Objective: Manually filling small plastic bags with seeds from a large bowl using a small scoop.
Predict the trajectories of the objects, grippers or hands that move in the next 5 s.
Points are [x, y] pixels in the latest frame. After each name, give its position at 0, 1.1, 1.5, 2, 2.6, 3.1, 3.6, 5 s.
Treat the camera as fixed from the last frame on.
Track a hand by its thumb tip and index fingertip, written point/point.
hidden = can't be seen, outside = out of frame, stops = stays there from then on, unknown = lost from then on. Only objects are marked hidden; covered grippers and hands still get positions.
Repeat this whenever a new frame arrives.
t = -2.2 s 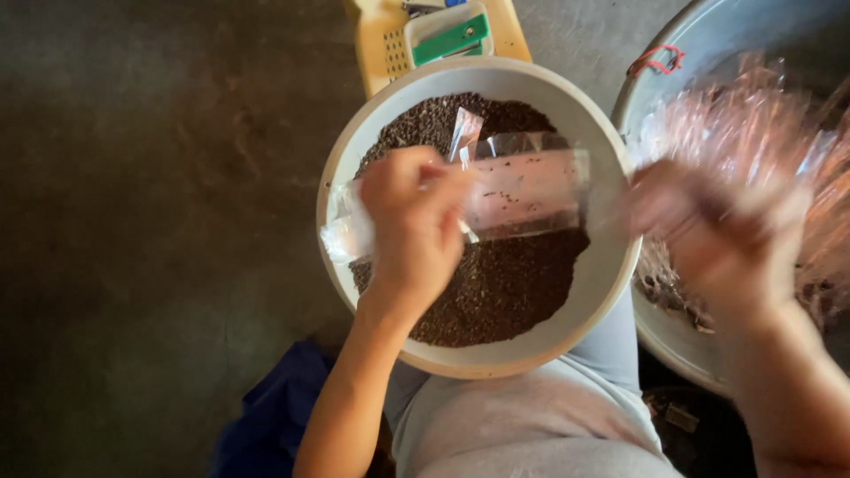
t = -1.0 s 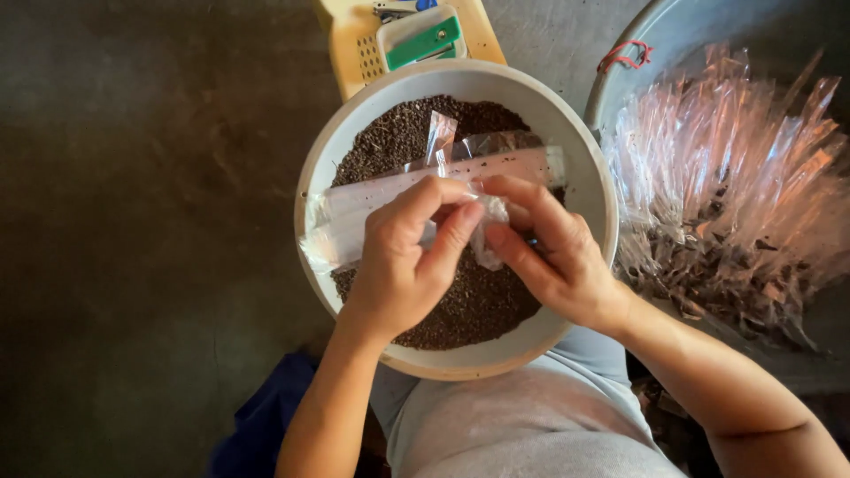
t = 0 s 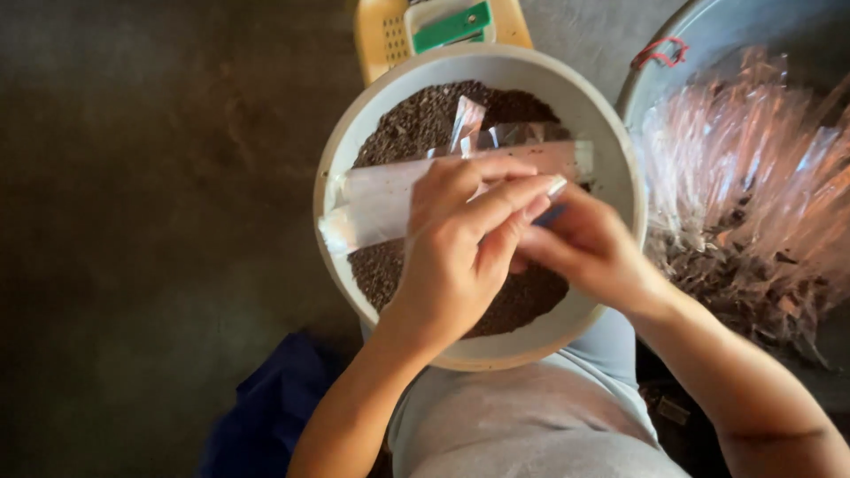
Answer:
small blue scoop: [550, 215] [693, 146] [771, 108] [541, 180] [546, 255] [562, 271] hidden hidden
small clear plastic bag: [547, 194] [479, 244] [608, 170] [514, 233] [503, 239] [441, 224] [710, 151] hidden
left hand: [541, 208]/[553, 184] [540, 222]/[517, 209] [532, 245]/[538, 260] [486, 232]/[514, 232] [491, 237]/[491, 229] [317, 138]/[325, 166] [551, 199]/[560, 196] [478, 308]/[407, 283]
right hand: [531, 241]/[521, 216] [520, 264]/[522, 251] [717, 109]/[673, 139] [525, 192]/[528, 190] [525, 259]/[514, 256] [580, 253]/[554, 255] [737, 178]/[726, 169] [511, 236]/[516, 250]

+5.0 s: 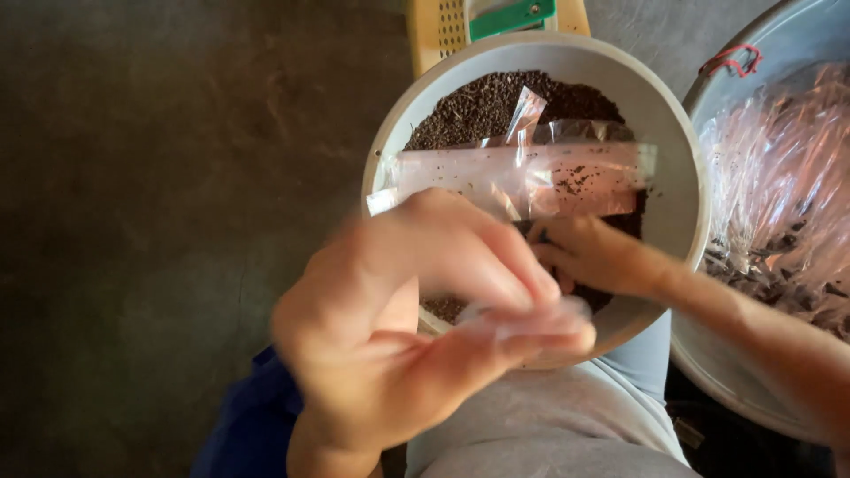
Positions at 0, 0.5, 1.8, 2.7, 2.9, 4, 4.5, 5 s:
small blue scoop: hidden [652, 225] [572, 191] hidden hidden [594, 229] [597, 247] [809, 234]
small clear plastic bag: [531, 316] [567, 267] [565, 273] [586, 217] [575, 237] [538, 230] [513, 186] [756, 173]
left hand: [574, 331]/[507, 298] [609, 284]/[576, 235] [600, 317]/[569, 293] [616, 234]/[587, 199] [654, 253]/[610, 209] [548, 221]/[554, 206] [496, 147]/[498, 151] [601, 199]/[610, 187]
right hand: [549, 241]/[551, 256] [679, 201]/[647, 218] [549, 212]/[539, 211] [671, 203]/[623, 195] [555, 247]/[539, 241] [542, 236]/[550, 213] [560, 242]/[555, 233] [797, 223]/[819, 204]

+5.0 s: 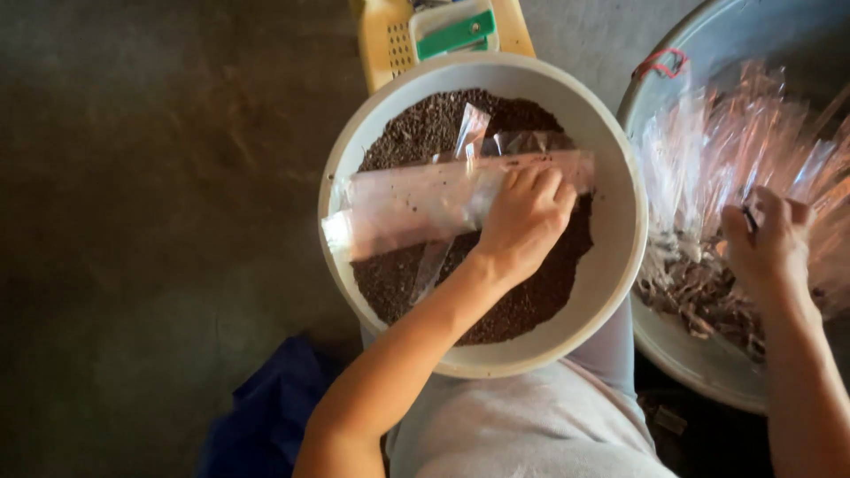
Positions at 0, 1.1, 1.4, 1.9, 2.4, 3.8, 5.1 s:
small blue scoop: [750, 219] [560, 217] [686, 168] [614, 185] [574, 195] [748, 238] [593, 235]
small clear plastic bag: hidden [510, 290] [537, 259] [525, 204] [525, 228] [707, 158] hidden
left hand: [553, 205]/[559, 192] [527, 304]/[492, 298] [574, 271]/[539, 232] [455, 199]/[486, 178] [502, 218]/[522, 219] [561, 212]/[554, 214] [564, 288]/[526, 247]
right hand: [738, 210]/[756, 191] [555, 181]/[550, 216] [731, 152]/[684, 168] [623, 227]/[603, 237] [527, 198]/[540, 199] [732, 222]/[739, 216] [615, 213]/[586, 224]

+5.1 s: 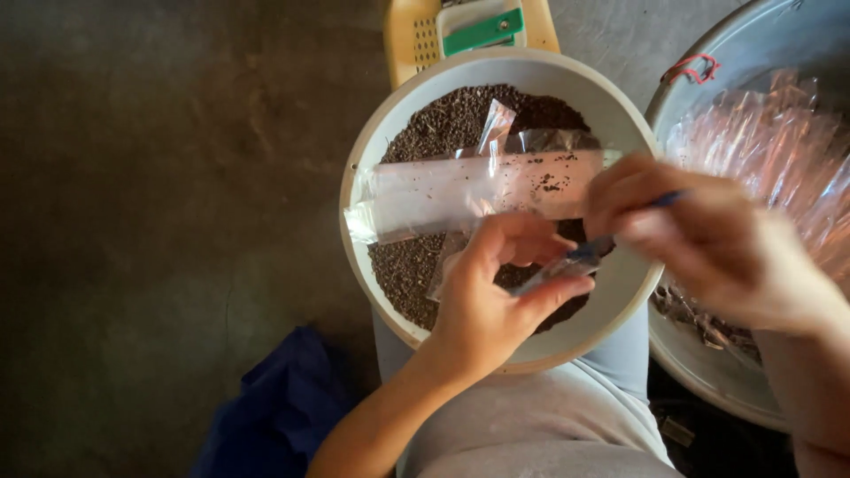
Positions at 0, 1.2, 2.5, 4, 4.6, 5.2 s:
small blue scoop: [624, 228] [603, 193] hidden hidden hidden [574, 224]
small clear plastic bag: [551, 275] [545, 215] [722, 186] hidden hidden hidden
small clear plastic bag: hidden hidden hidden [555, 217] [553, 202] [537, 210]
left hand: [589, 282]/[553, 238] [530, 193]/[554, 190] [584, 213]/[583, 215] [605, 220]/[557, 186] [478, 178]/[519, 158] [529, 200]/[543, 189]
right hand: [650, 206]/[616, 218] [558, 195]/[571, 191] [747, 250]/[780, 238] [539, 246]/[532, 220] [658, 226]/[609, 240] [540, 222]/[541, 223]

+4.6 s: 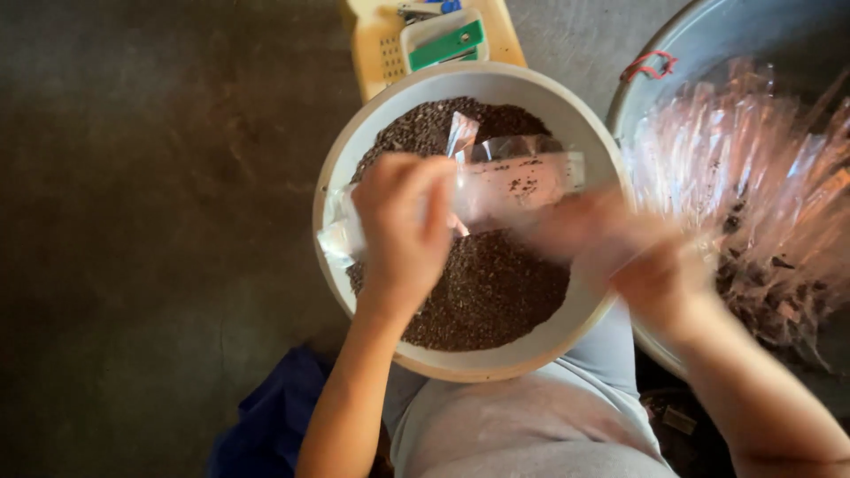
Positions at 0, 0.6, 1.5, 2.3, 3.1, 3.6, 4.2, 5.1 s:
small blue scoop: hidden [535, 231] [611, 271] [555, 244] [534, 248] [500, 249] [659, 176] hidden
small clear plastic bag: [511, 212] [496, 222] [494, 195] hidden hidden hidden hidden hidden
small clear plastic bag: hidden hidden hidden [545, 202] [468, 234] [436, 319] [506, 283] [553, 216]
left hand: [438, 196]/[473, 174] [485, 213]/[496, 203] [387, 104]/[396, 117] [533, 205]/[538, 190] [492, 213]/[504, 198] [474, 337]/[370, 327] [532, 267]/[505, 235] [494, 232]/[528, 222]
right hand: [613, 227]/[570, 245] [502, 232]/[504, 233] [594, 259]/[586, 256] [570, 222]/[561, 199] [530, 237]/[528, 173] [492, 257]/[494, 266] [623, 207]/[602, 208] [569, 230]/[546, 208]

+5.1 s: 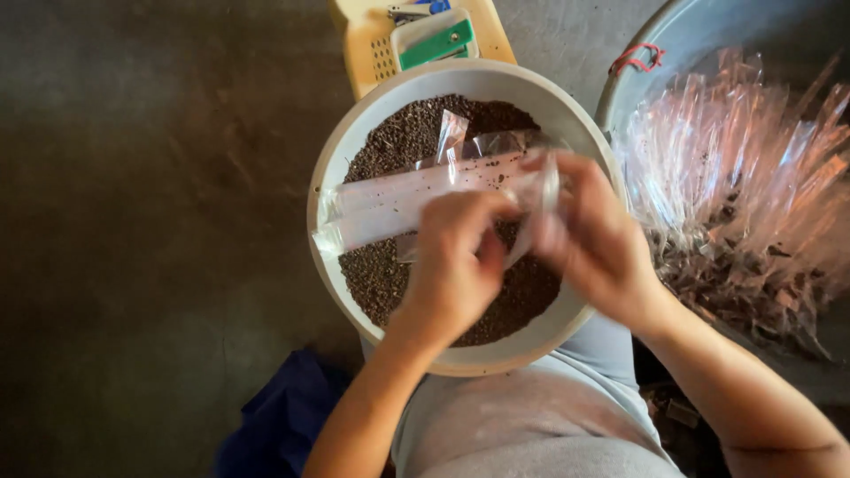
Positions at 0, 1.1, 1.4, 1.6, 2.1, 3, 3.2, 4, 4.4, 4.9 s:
small blue scoop: hidden hidden [746, 215] [748, 204] [506, 207] hidden hidden [527, 214] [578, 198] [734, 192]
small clear plastic bag: [538, 206] [516, 167] [681, 150] hidden hidden hidden hidden hidden hidden hidden
small clear plastic bag: hidden hidden hidden [449, 214] [481, 287] [496, 216] [534, 227] [487, 215] [513, 214] [688, 112]
left hand: [481, 224]/[513, 212] [426, 107]/[416, 93] [536, 223]/[557, 199] [544, 195]/[531, 216] [473, 336]/[412, 334] [530, 222]/[487, 196] [557, 260]/[543, 212] [479, 201]/[484, 197] [516, 234]/[515, 208] [519, 175]/[530, 174]
right hand: [553, 219]/[532, 199] [607, 236]/[592, 234] [728, 207]/[742, 199] [759, 182]/[721, 181] [510, 221]/[504, 233] [516, 246]/[498, 212] [596, 219]/[580, 199] [498, 224]/[504, 223] [530, 212]/[535, 197] [700, 182]/[704, 182]

